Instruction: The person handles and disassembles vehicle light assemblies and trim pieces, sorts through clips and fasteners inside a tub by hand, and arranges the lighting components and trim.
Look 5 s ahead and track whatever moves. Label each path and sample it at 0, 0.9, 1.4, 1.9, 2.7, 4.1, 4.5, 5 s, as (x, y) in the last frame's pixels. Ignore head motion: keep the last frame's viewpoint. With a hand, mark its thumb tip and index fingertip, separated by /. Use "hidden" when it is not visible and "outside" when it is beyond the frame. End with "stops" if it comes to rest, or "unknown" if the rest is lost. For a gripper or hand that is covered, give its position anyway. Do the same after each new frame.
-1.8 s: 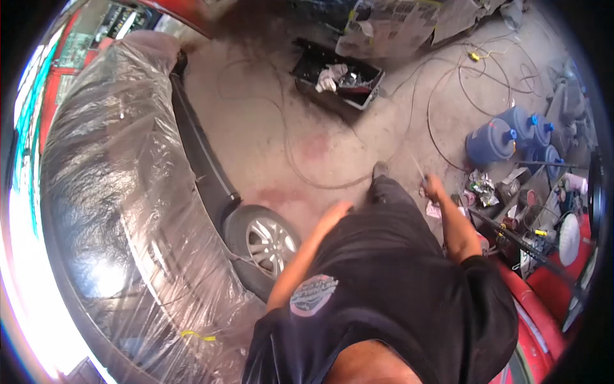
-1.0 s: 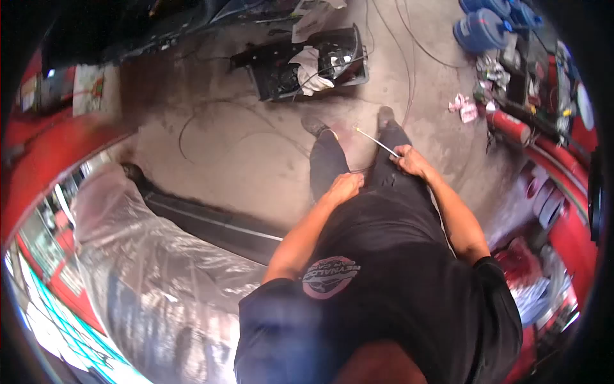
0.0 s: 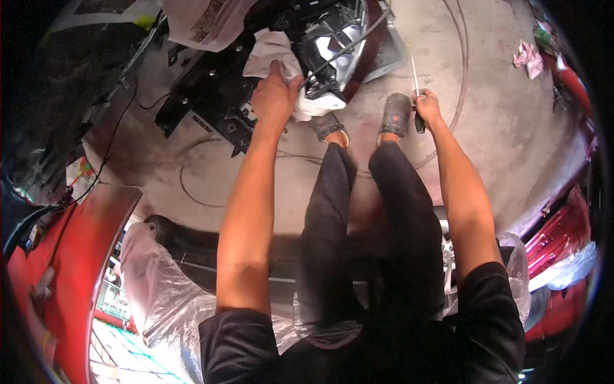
white rag: (286, 72) (370, 155) (389, 129) (415, 49) stops
thin black cable: (343, 52) (346, 77) (369, 112) hidden hidden hidden hidden hidden
dark red and chrome tail light: (338, 43) (338, 43) (338, 43) (338, 43) (351, 31) (498, 116) (476, 78) (463, 69)
dark red tail light with black housing: (245, 104) (245, 104) (245, 104) (245, 104) (273, 89) (438, 103) (446, 80) (436, 70)
left hand: (297, 80)/(277, 68) (312, 139)/(299, 115) (343, 148)/(341, 128) (321, 121)/(320, 111) (269, 71)/(264, 62) (444, 85)/(416, 61) (442, 64)/(419, 47) (431, 78)/(410, 57)
right hand: (414, 97)/(415, 93) (402, 162)/(391, 158) (408, 137)/(403, 125) (359, 78)/(387, 57) (345, 47)/(384, 43) (507, 134)/(508, 129) (473, 90)/(481, 92) (464, 90)/(473, 81)

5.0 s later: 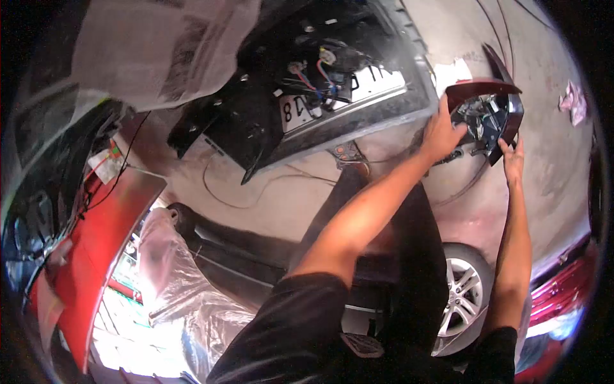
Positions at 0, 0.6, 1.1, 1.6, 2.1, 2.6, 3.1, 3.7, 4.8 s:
dark red and chrome tail light: (504, 113) (471, 114) stops
dark red tail light with black housing: (472, 117) (409, 148) stops
long black trim strip: (225, 91) (228, 98) (313, 218) (352, 173) (291, 184) stops
pointed tail light with yellow sockets: (245, 134) (245, 134) (245, 134) (245, 134) (245, 134) (259, 125) (247, 134) (284, 214) (359, 190)
black light housing with orange and blue wires: (307, 79) (307, 79) (307, 79) (307, 79) (309, 75) (319, 73) (308, 73) (309, 105) (301, 120)
red and black light housing with white sticker: (338, 58) (338, 58) (338, 58) (338, 57) (347, 49) (356, 43) (352, 46) hidden (324, 75)
left hand: (464, 128)/(443, 97) (250, 82)/(253, 72) (292, 228)/(298, 218) (358, 174)/(363, 173) (289, 164)/(278, 157) (280, 143)/(257, 131) (263, 151)/(252, 141) (284, 253)/(280, 236) (357, 200)/(358, 191)
right hand: (501, 138)/(513, 129) (399, 126)/(393, 105) (335, 234)/(328, 210) (338, 100)/(345, 81) (322, 89)/(341, 74) (341, 86)/(351, 82) (339, 82)/(337, 80) (343, 84)/(344, 90) (344, 100)/(350, 102)

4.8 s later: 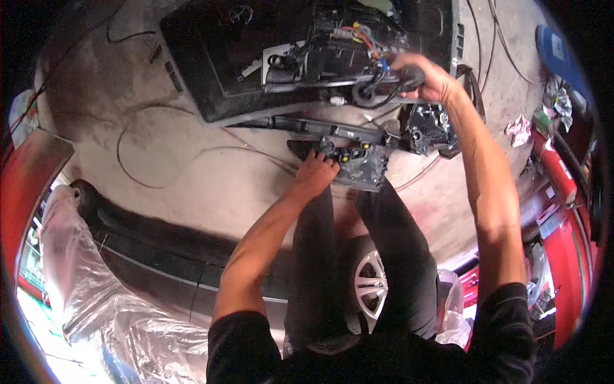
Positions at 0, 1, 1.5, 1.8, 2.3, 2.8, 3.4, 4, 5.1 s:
pointed tail light with yellow sockets: (347, 161) (312, 150) stops
black light housing with orange and blue wires: (336, 62) (320, 72) (312, 97) (279, 107) (328, 165) (350, 164) (336, 183) (332, 175) (335, 182)
red and black light housing with white sticker: (369, 34) (363, 42) (360, 46) (361, 50) (363, 65) (361, 73) (369, 104) stops
white license plate: (283, 61) (283, 61) (283, 61) (283, 61) (283, 61) (283, 61) (326, 56) (327, 60) (303, 61)
left hand: (332, 175)/(333, 166) (301, 94)/(274, 84) (285, 122)/(295, 92) (229, 132)/(245, 102) (269, 138)/(328, 105) (330, 144)/(377, 125) (324, 180)/(359, 150) (339, 187)/(355, 156) (354, 200)/(369, 156)
right hand: (394, 61)/(391, 66) (397, 80)/(381, 65) (388, 94)/(372, 83) (400, 74)/(382, 74) (388, 133)/(381, 117) (413, 176)/(392, 141) (373, 43)/(370, 29) (349, 63)/(354, 39) (349, 72)/(317, 58)

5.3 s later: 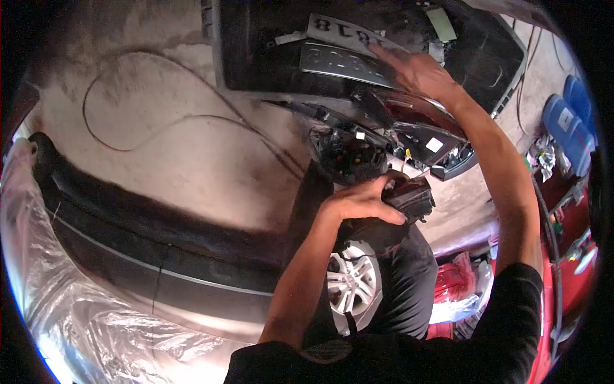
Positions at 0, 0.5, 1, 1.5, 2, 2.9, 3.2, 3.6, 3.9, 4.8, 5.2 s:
black light housing with orange and blue wires: (395, 209) (398, 207) (400, 204) (402, 205) (405, 205) (398, 211) (399, 209) (400, 210) (397, 210) (401, 220) (382, 183)
red and black light housing with white sticker: (413, 127) (413, 127) (413, 127) (413, 127) (413, 127) (413, 127) (413, 127) (413, 127) (413, 127) (439, 129) (395, 65)
white license plate: (360, 38) (362, 34) (365, 40) (372, 47) (392, 23) (343, 5) (315, 33) (333, 18) (338, 30) (377, 48) (377, 48)
license plate with bare metal back: (353, 65) (353, 65) (353, 65) (370, 31) (356, 24) (338, 16) (320, 46) (335, 32) (327, 50) (320, 74) (320, 74)
left hand: (396, 224)/(404, 182) (398, 222)/(405, 184) (401, 223)/(403, 182) (399, 223)/(404, 182) (402, 223)/(407, 183) (403, 227)/(405, 187) (401, 226)/(404, 184) (404, 228)/(408, 186) (402, 226)/(407, 185) (404, 236)/(428, 192) (363, 189)/(385, 120)
right hand: (407, 74)/(375, 46) (403, 82)/(387, 55) (407, 87)/(387, 60) (414, 59)/(400, 42) (427, 43)/(424, 30) (388, 53)/(381, 42) (363, 54)/(356, 46) (385, 62)/(381, 52) (380, 65)/(368, 53) (433, 93)/(420, 94) (431, 39)/(407, 37)

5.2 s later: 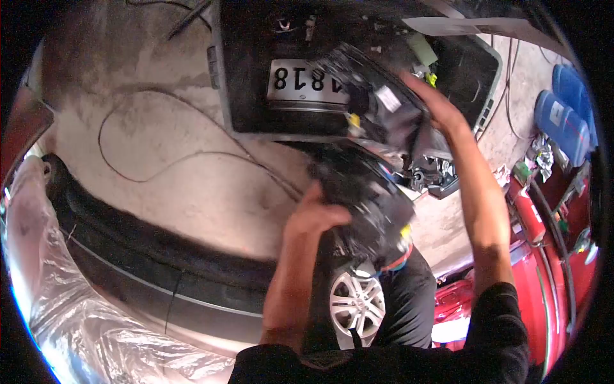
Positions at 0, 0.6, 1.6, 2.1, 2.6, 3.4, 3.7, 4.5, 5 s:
black light housing with orange and blue wires: (366, 206) (256, 122) (263, 74) (266, 79) stops
red and black light housing with white sticker: (374, 101) (292, 66) (287, 57) stops
white license plate: (317, 82) (317, 82) (317, 82) (359, 77) (358, 101) (348, 99) stops
green sanding block: (421, 49) (421, 49) (421, 49) (421, 49) (421, 49) (417, 56) (416, 54) (383, 84) (383, 84)
left hand: (343, 212)/(363, 153) (232, 55)/(249, 57) (268, 68)/(245, 41) (270, 74)/(260, 44) (366, 115)/(360, 92) (392, 136)/(393, 121) (412, 219)/(412, 208) (382, 362)/(381, 361) (391, 211)/(393, 205)
right hand: (401, 73)/(385, 72) (310, 56)/(313, 34) (295, 95)/(301, 65) (413, 87)/(418, 78) (404, 107)/(405, 104) (424, 68)/(439, 51) (420, 66)/(438, 51) (409, 165)/(418, 142) (389, 182)/(390, 161)

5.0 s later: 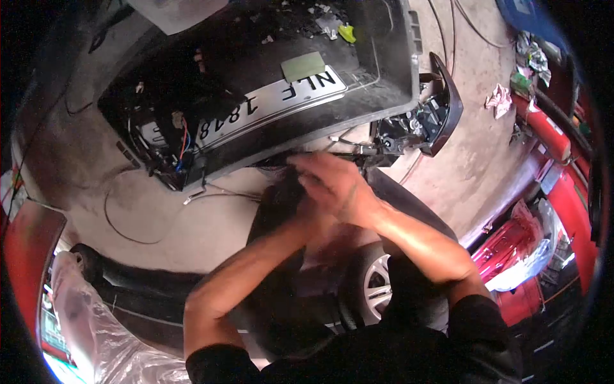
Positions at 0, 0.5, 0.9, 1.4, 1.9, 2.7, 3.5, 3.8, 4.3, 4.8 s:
left hand: (354, 202)/(357, 193) (322, 82)/(319, 84) (318, 37)/(315, 32) (332, 67)/(328, 64) (328, 62)/(329, 49) (308, 50)/(303, 28) (283, 64)/(276, 43) (291, 43)/(285, 21) (288, 33)/(283, 12) (275, 38)/(274, 25)
right hand: (309, 181)/(296, 159) (344, 210)/(324, 190) (349, 176)/(339, 158) (359, 108)/(353, 87) (357, 105)/(356, 97) (340, 129)/(344, 121) (341, 134)/(343, 128) (340, 133)/(340, 126) (343, 133)/(342, 125) (346, 133)/(346, 126)

